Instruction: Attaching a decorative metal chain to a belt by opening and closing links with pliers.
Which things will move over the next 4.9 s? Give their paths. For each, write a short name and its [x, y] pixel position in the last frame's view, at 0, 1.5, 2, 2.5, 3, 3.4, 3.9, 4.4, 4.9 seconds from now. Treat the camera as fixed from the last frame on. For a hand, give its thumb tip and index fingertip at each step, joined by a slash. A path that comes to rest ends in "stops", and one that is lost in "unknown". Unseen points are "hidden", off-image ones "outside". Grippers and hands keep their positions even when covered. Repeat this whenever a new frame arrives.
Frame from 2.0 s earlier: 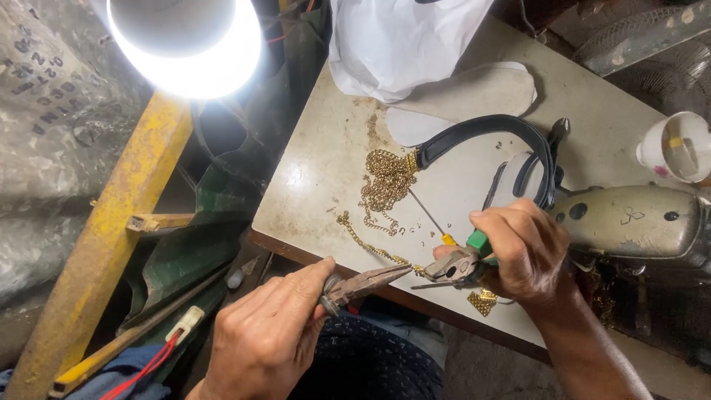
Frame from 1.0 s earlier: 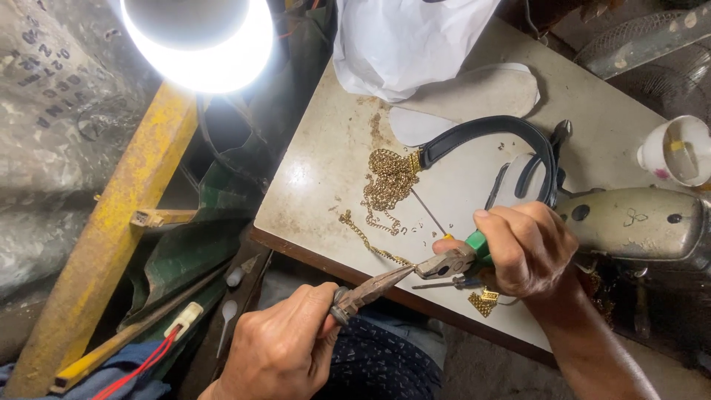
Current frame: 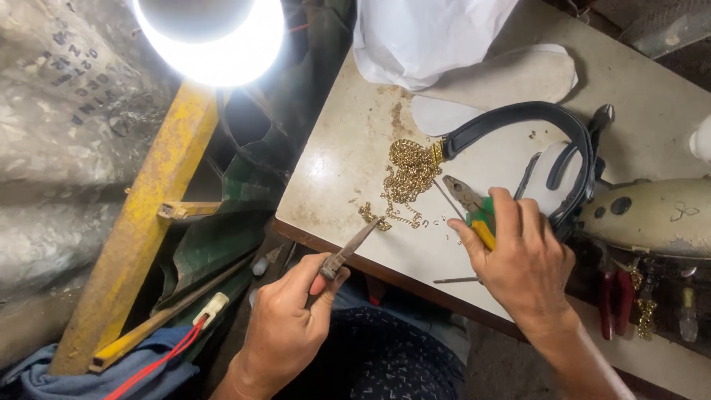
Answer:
rusty long-nose pliers with red-grey handles: [334, 264] [340, 262] [334, 266] [338, 222] [335, 197] stops
short gold chain piece: [375, 220] [388, 230] [388, 245] [391, 248] [387, 237] [393, 240] [383, 238] [381, 237] [387, 251]
left hand: [336, 276]/[341, 276] [346, 277]/[354, 250] [352, 277]/[352, 257] [344, 239]/[324, 210] [342, 209]/[319, 184] [381, 265]/[381, 230] [383, 262]/[381, 245] [380, 259]/[376, 247] [379, 266]/[377, 243]
right hand: [448, 226]/[496, 196] [413, 220]/[403, 219] [415, 223]/[407, 226] [423, 226]/[413, 227] [423, 235]/[407, 240] [412, 244]/[400, 246] [404, 256]/[398, 251] [403, 260]/[400, 248] [405, 262]/[402, 254]

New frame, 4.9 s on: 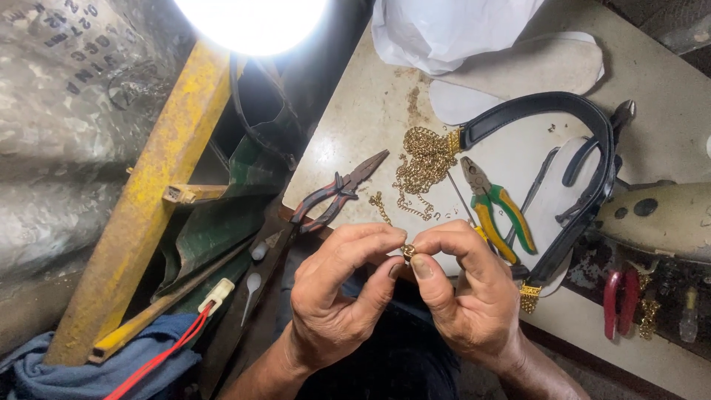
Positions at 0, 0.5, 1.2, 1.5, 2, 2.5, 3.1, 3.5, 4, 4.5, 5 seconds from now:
short gold chain piece: [404, 247] [410, 249] [419, 235] [422, 240] [415, 248] [412, 236] [415, 232] [411, 230] [411, 238] [413, 236] [415, 245]
left hand: [396, 262]/[395, 238] [405, 262]/[407, 245] [406, 239]/[415, 240] [409, 247]/[418, 239] [401, 252]/[411, 249] [384, 232]/[382, 220] [368, 219]/[366, 222] [376, 229]/[376, 217] [411, 263]/[411, 259] [393, 266]/[395, 271] [395, 290]/[396, 290]
right hand: [421, 258]/[418, 249] [423, 254]/[423, 249] [432, 241]/[435, 232] [435, 245]/[434, 238] [430, 252]/[432, 252] [446, 242]/[444, 242] [449, 238]/[441, 241] [442, 243]/[434, 245] [423, 262]/[425, 262] [419, 279]/[419, 255] [413, 295]/[406, 277]

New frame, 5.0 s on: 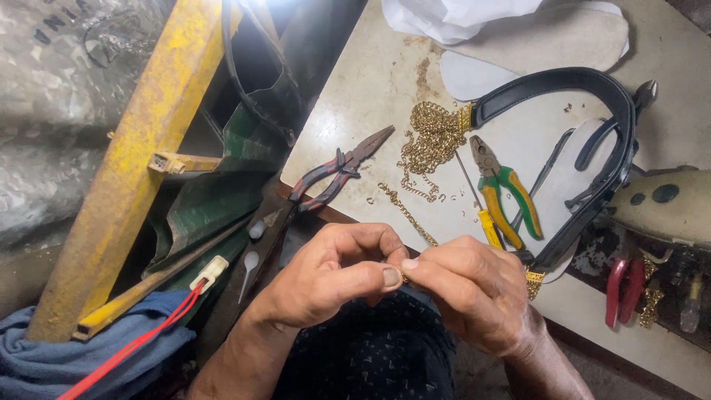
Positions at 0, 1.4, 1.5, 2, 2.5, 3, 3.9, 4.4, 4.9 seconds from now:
short gold chain piece: [420, 230] [404, 216] [405, 212] [408, 223] [397, 232] [402, 271] [400, 172] [392, 150] [387, 146]
left hand: [396, 276]/[398, 277] [396, 225]/[386, 226] [397, 230]/[388, 228] [393, 247]/[394, 243] [389, 247]/[391, 249] [386, 269]/[388, 261] [375, 176]/[382, 171] [369, 142]/[372, 159] [368, 144]/[383, 146]
right hand: [416, 283]/[409, 264] [415, 230]/[414, 222] [415, 236]/[411, 227] [419, 250]/[413, 244] [414, 262]/[418, 252] [420, 280]/[411, 269] [413, 172]/[417, 166] [401, 151]/[409, 142] [392, 144]/[399, 135]

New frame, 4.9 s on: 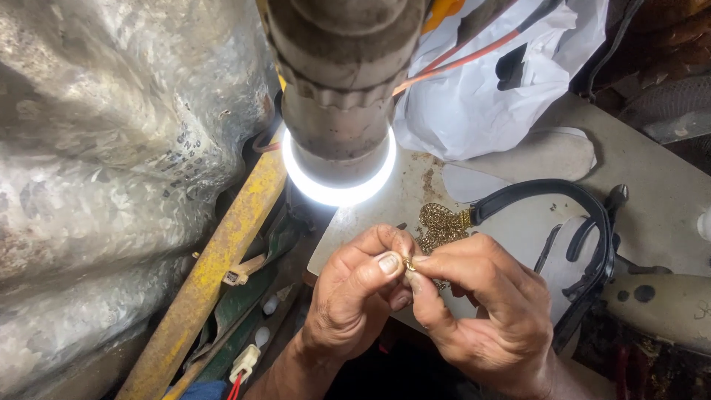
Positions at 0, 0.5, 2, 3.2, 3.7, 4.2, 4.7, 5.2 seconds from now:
short gold chain piece: [410, 266] [416, 263] [417, 276] [455, 282] [455, 284] [455, 287] [427, 280] [427, 277]
left hand: [394, 262]/[405, 261] [398, 262]/[403, 263] [407, 284]/[401, 268] [415, 281]/[422, 264] [413, 278]/[417, 264] [410, 282]/[413, 269] [415, 287]/[416, 271] [419, 284]/[416, 268]
right hand: [415, 266]/[420, 262] [417, 267]/[422, 264] [422, 276]/[424, 272] [424, 285]/[426, 279] [429, 290]/[433, 283] [430, 286]/[433, 282] [432, 281]/[432, 276] [438, 272]/[439, 273]

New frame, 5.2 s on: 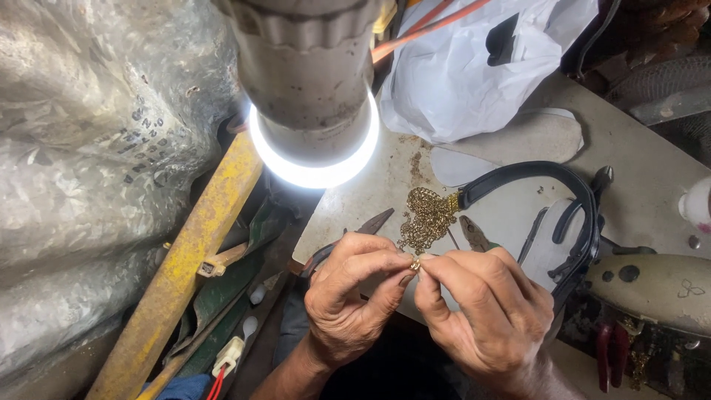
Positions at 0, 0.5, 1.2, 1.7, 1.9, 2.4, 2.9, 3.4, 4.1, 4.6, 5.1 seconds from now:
short gold chain piece: [416, 264] [417, 270] [420, 270] [421, 271] [417, 274] [444, 280] [451, 277] [451, 288] [451, 294] [452, 291] [449, 288]
left hand: [407, 271]/[404, 256] [403, 276]/[405, 264] [399, 263]/[414, 266] [401, 271]/[410, 259] [398, 267]/[410, 275] [400, 258]/[414, 275] [418, 278]/[409, 266] [411, 285]/[409, 272] [415, 292]/[412, 283] stops
right hand: [427, 259]/[428, 260] [425, 272]/[432, 264] [427, 270]/[433, 266] [432, 269]/[433, 264] [428, 272]/[429, 265] [422, 281]/[419, 270] [432, 277]/[428, 272] [426, 285]/[430, 280] [428, 295]/[432, 291] [436, 293]/[436, 292] [437, 292]/[436, 293]

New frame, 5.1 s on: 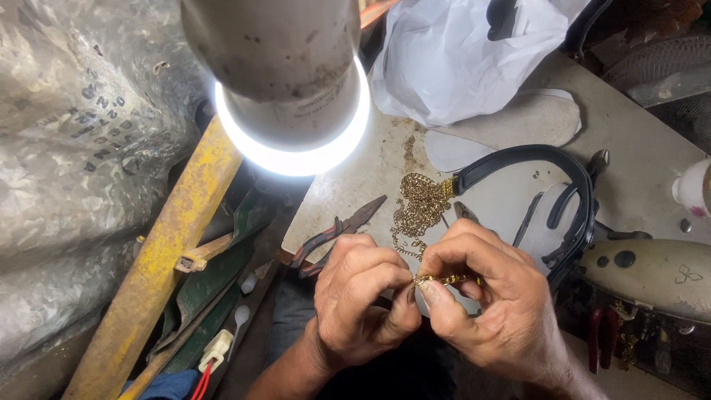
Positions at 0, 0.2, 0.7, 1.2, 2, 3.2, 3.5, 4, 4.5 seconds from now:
short gold chain piece: [446, 279] [446, 281] [433, 272] [432, 268] [419, 254] [422, 254] [423, 249] [422, 251] [414, 257]
left hand: [413, 289]/[403, 275] [410, 282]/[405, 273] [399, 273]/[393, 263] [398, 279]/[395, 260] [380, 259]/[399, 239] [394, 263]/[399, 265] [393, 259]/[399, 262] [386, 260]/[397, 265] [392, 269]/[395, 266]
right hand: [432, 282]/[432, 284] [429, 284]/[431, 285] [416, 274]/[419, 269] [422, 273]/[419, 270] [425, 262]/[431, 256] [409, 274]/[423, 268] [406, 276]/[419, 272] [406, 278]/[414, 271] [411, 280]/[427, 274]

